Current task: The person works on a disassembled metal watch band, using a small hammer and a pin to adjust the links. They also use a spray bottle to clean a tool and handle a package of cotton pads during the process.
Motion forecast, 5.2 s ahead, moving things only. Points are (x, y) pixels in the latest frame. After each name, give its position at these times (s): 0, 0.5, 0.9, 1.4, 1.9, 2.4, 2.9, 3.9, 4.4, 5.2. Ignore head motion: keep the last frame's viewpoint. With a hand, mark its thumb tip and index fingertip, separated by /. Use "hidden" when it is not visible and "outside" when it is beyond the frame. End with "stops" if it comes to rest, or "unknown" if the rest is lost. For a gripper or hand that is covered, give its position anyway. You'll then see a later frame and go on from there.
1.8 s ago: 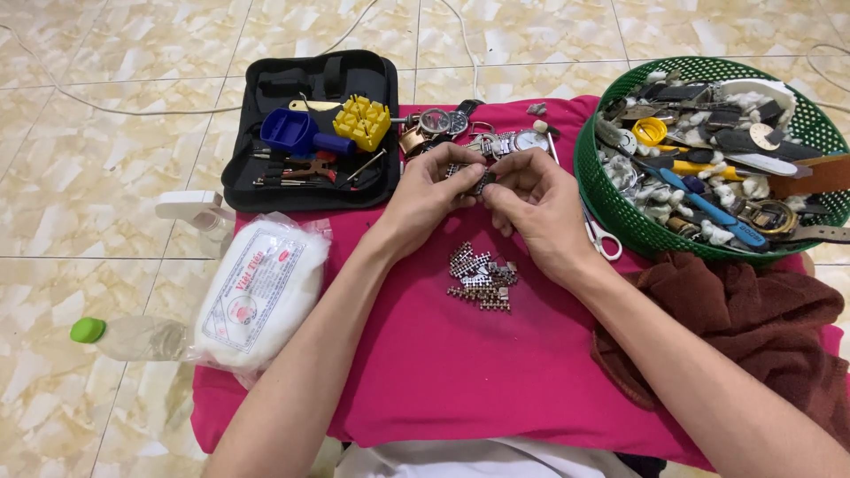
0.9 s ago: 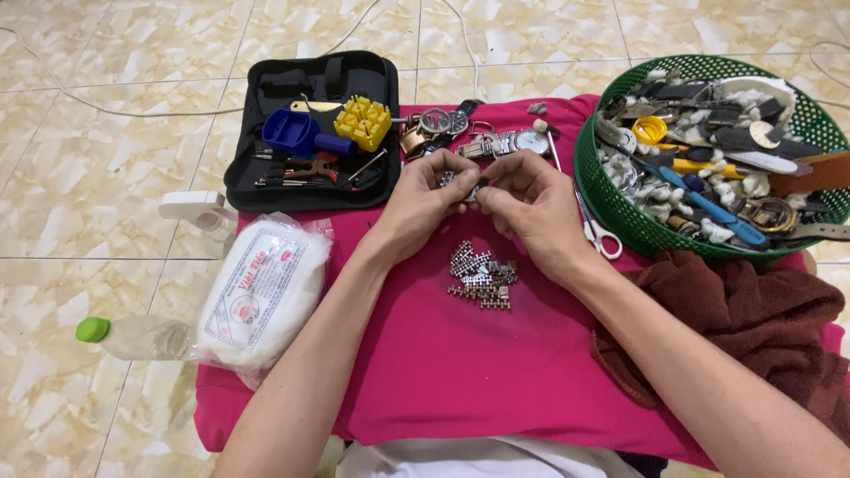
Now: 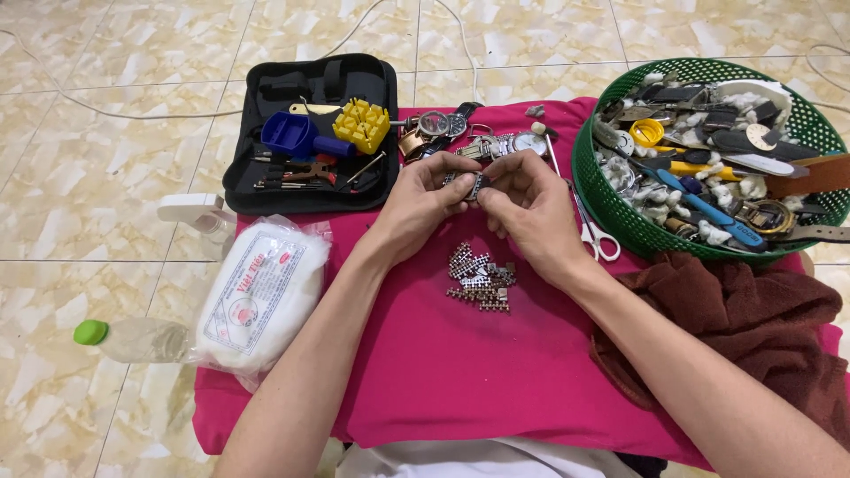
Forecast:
right hand: (484, 195)/(487, 175) (493, 193)/(495, 176) (487, 193)/(492, 182) (489, 187)/(490, 183) (483, 197)/(487, 188) (484, 189)/(485, 189) (477, 195)/(480, 203) stops

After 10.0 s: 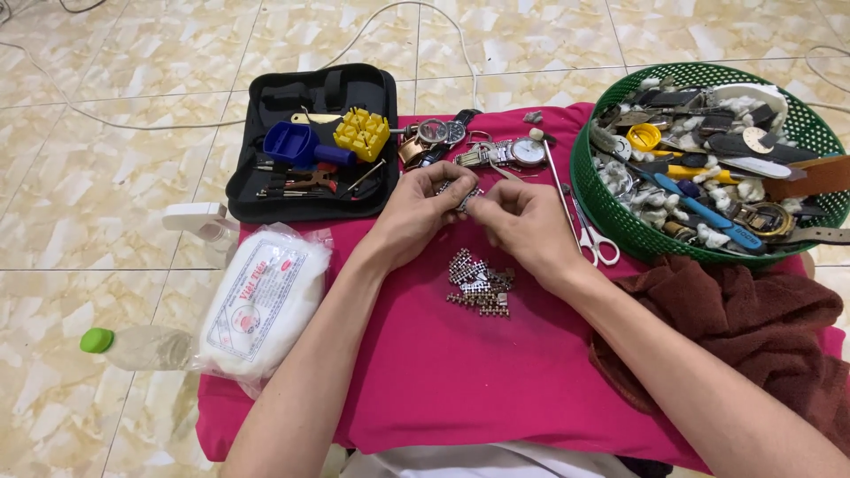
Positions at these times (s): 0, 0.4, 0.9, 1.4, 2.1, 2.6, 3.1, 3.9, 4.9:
right hand: (469, 203)/(480, 221) (483, 188)/(487, 210) (481, 192)/(485, 211) (481, 194)/(485, 215) (478, 194)/(485, 212) (474, 197)/(483, 216) stops

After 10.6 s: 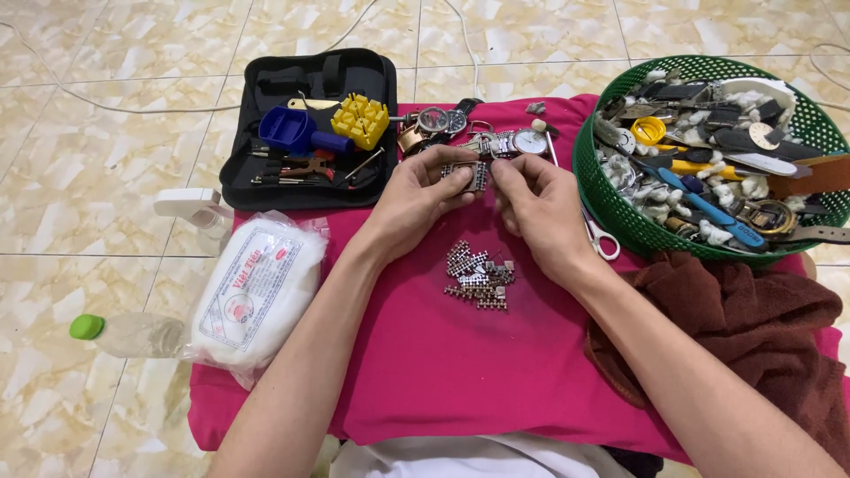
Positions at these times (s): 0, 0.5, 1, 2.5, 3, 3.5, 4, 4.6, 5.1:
rectangular metal watch case with band links: (464, 177) (462, 182) (472, 184) (468, 190) stops
left hand: (469, 173)/(474, 154) (475, 208)/(477, 160) (478, 206)/(484, 165) (482, 215)/(479, 173) stops
right hand: (498, 167)/(493, 186) (491, 177)/(494, 176) (501, 178)/(493, 160) (490, 182)/(486, 167) (484, 188)/(481, 173) (483, 186)/(480, 172) (480, 198)/(477, 183) (483, 189)/(482, 174) (481, 198)/(480, 183)

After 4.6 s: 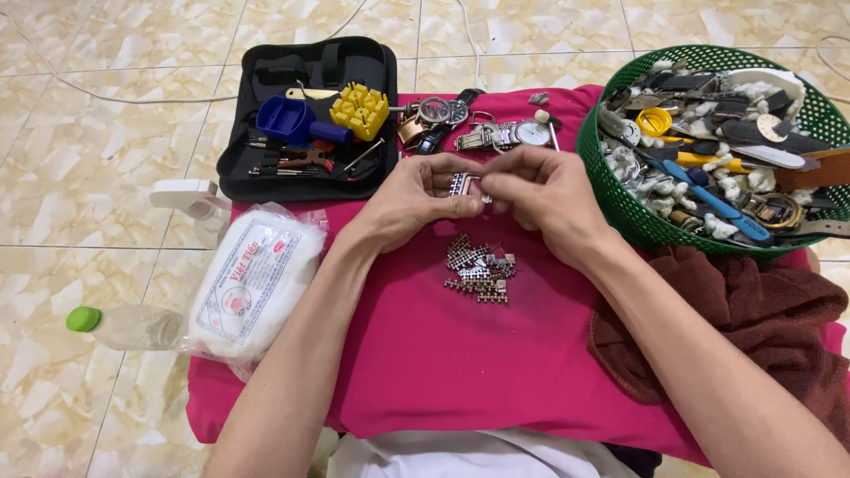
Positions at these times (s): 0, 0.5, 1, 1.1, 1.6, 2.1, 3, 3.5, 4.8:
right hand: (486, 183)/(485, 167) (484, 192)/(483, 176) (494, 180)/(492, 166) stops

